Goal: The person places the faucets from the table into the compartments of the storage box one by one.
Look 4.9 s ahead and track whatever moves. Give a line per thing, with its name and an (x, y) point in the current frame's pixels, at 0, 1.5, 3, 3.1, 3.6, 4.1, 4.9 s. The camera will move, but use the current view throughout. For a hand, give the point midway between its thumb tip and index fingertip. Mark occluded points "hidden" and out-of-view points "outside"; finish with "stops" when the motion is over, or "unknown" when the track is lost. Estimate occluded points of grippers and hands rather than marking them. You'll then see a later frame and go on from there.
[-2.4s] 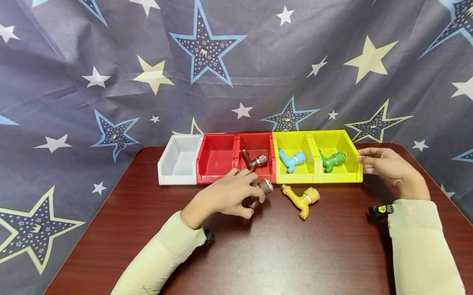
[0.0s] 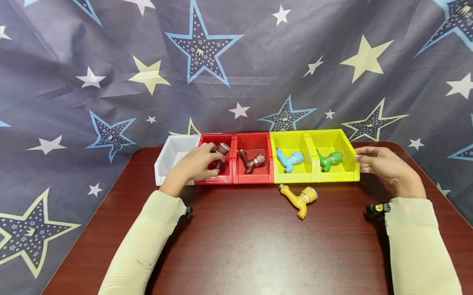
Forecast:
left hand: (216, 166) (212, 169) (260, 175) (265, 178) (291, 199) (298, 213) (301, 216)

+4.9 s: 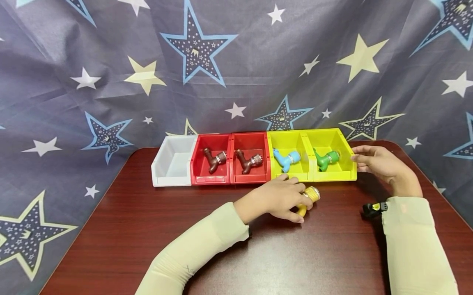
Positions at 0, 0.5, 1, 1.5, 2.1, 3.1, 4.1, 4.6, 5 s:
yellow faucet: (305, 199) (301, 191) (279, 181) (247, 168) (209, 159) (176, 156) (180, 159) stops
left hand: (298, 216) (292, 207) (272, 194) (243, 182) (206, 171) (175, 166) (174, 168) stops

